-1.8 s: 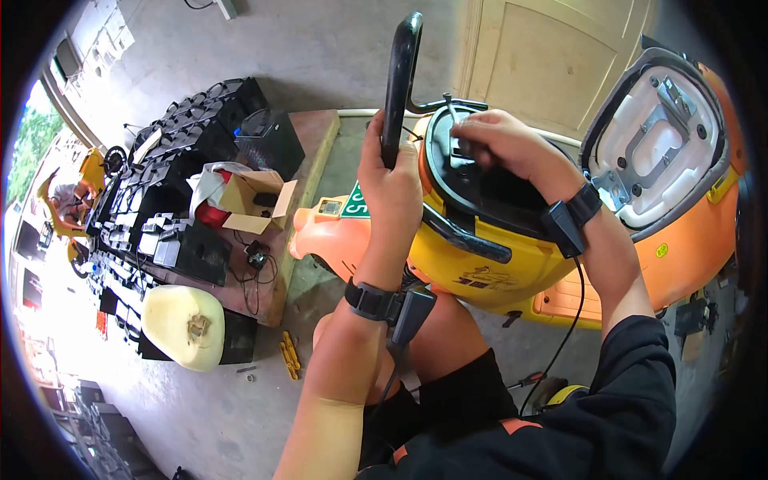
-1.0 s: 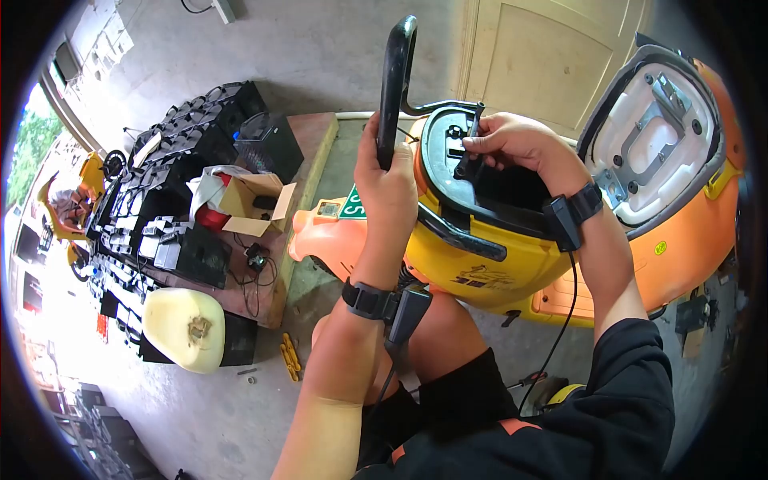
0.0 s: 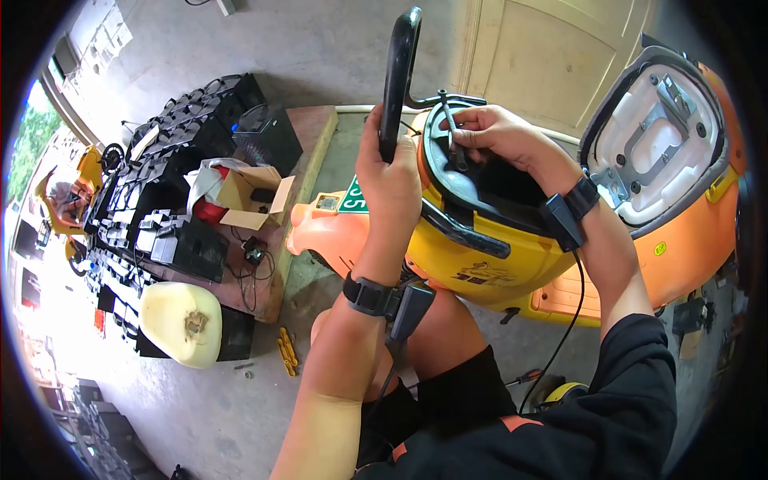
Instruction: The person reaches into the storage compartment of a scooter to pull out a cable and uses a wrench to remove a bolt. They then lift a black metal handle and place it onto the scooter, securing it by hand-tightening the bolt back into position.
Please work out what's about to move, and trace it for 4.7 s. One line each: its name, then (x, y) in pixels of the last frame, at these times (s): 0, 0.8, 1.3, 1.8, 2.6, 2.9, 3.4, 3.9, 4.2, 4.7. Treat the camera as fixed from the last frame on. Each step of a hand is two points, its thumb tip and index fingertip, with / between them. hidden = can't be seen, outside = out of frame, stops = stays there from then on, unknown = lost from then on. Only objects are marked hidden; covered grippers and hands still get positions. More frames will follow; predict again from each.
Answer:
metal socket wrench: (451, 130) (432, 131) (439, 125) (480, 117) (474, 136) (464, 138) (448, 127) (443, 129) (433, 132) (465, 95)
right hand: (450, 137)/(439, 129) (442, 147)/(438, 147) (447, 141)/(444, 143) (460, 125)/(461, 131) (462, 147)/(474, 158) (457, 148)/(471, 156) (451, 145)/(439, 142) (449, 146)/(447, 147) (447, 148)/(444, 149) (459, 111)/(459, 121)

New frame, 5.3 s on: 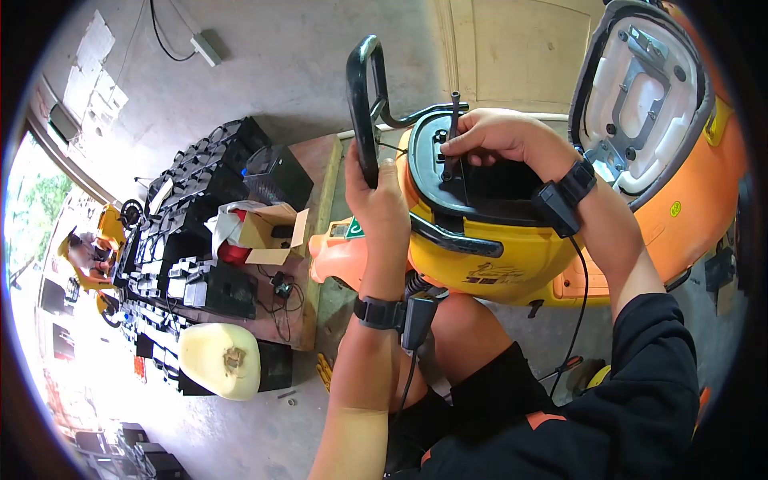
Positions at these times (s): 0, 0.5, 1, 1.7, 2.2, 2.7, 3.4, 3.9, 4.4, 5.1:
metal socket wrench: (452, 134) (449, 147) (431, 141) (430, 108) (445, 126) (441, 135) (415, 148) (436, 86) (447, 138) (431, 137)
right hand: (441, 149)/(452, 153) (443, 156)/(461, 163) (432, 156)/(448, 164) (433, 120)/(438, 129) (436, 139)/(435, 139) (438, 155)/(452, 159) (425, 159)/(418, 153) (434, 110)/(421, 100) (440, 146)/(445, 155) (433, 155)/(425, 156)

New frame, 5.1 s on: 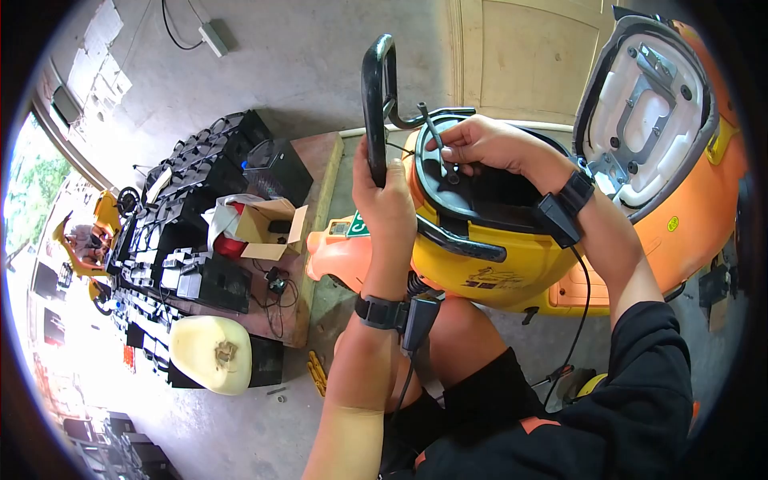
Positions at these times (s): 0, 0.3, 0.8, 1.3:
metal socket wrench: (438, 140) (419, 145) (457, 139) (458, 143)
right hand: (439, 158)/(431, 159) (434, 159)/(424, 158) (450, 146)/(453, 149) (454, 151)/(460, 158)

